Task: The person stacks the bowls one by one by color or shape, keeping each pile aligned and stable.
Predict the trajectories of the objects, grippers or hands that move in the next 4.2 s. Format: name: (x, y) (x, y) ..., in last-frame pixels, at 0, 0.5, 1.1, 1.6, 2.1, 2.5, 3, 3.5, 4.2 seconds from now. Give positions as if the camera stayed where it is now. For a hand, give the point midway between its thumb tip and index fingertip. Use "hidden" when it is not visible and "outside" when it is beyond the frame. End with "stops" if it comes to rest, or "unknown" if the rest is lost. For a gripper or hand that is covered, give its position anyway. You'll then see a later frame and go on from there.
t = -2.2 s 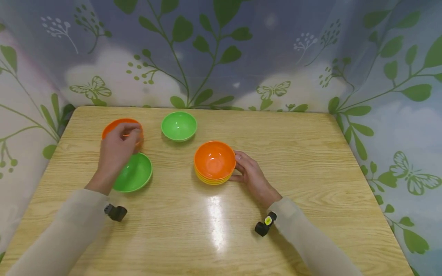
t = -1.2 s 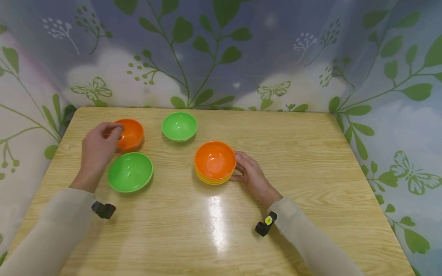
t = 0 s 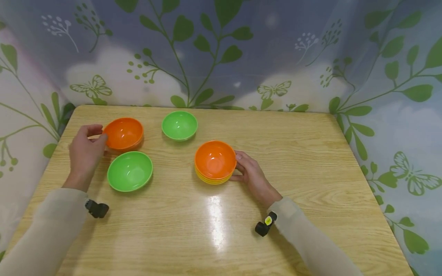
orange plastic bowl: (124, 134) (124, 134) (123, 134) (123, 134) (121, 132) (123, 129) (129, 128) (134, 129) (147, 132)
left hand: (109, 130) (111, 133) (114, 134) (114, 134) (114, 131) (116, 128) (121, 127) (126, 126) (139, 127)

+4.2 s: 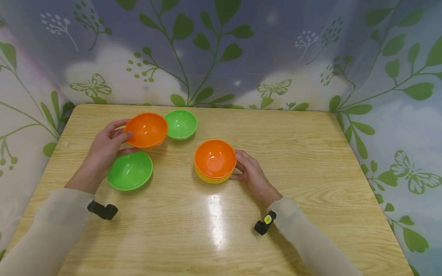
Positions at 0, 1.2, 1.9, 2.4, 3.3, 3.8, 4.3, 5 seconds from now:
orange plastic bowl: (146, 130) (165, 138) (173, 140) (179, 143) (190, 145) (196, 147) (203, 149) (209, 153)
left hand: (138, 126) (156, 131) (164, 133) (170, 134) (179, 136) (186, 138) (192, 139) (198, 141)

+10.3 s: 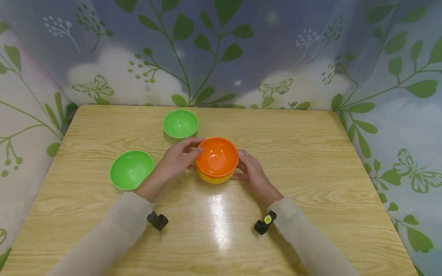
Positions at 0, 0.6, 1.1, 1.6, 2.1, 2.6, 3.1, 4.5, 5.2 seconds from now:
left hand: (205, 145) (202, 145) (197, 145) (190, 145) (181, 146) (173, 143) (161, 141) (134, 139) (126, 140)

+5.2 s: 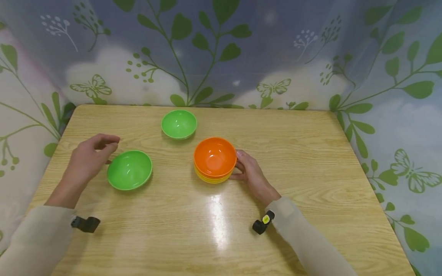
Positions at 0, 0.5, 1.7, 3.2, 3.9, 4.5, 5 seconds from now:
green plastic bowl: (130, 170) (130, 170) (128, 171) (131, 167) (138, 160) (146, 155) (152, 151)
left hand: (124, 140) (123, 145) (126, 154) (128, 154) (135, 147) (142, 141) (147, 138)

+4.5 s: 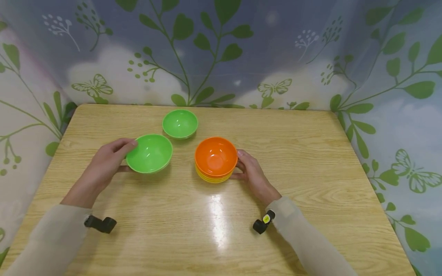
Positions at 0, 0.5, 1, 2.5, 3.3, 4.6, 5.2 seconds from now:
green plastic bowl: (149, 153) (155, 150) (164, 145) (193, 141) (202, 144) (215, 153) (216, 153)
left hand: (143, 141) (148, 138) (158, 133) (185, 128) (194, 130) (205, 138) (205, 138)

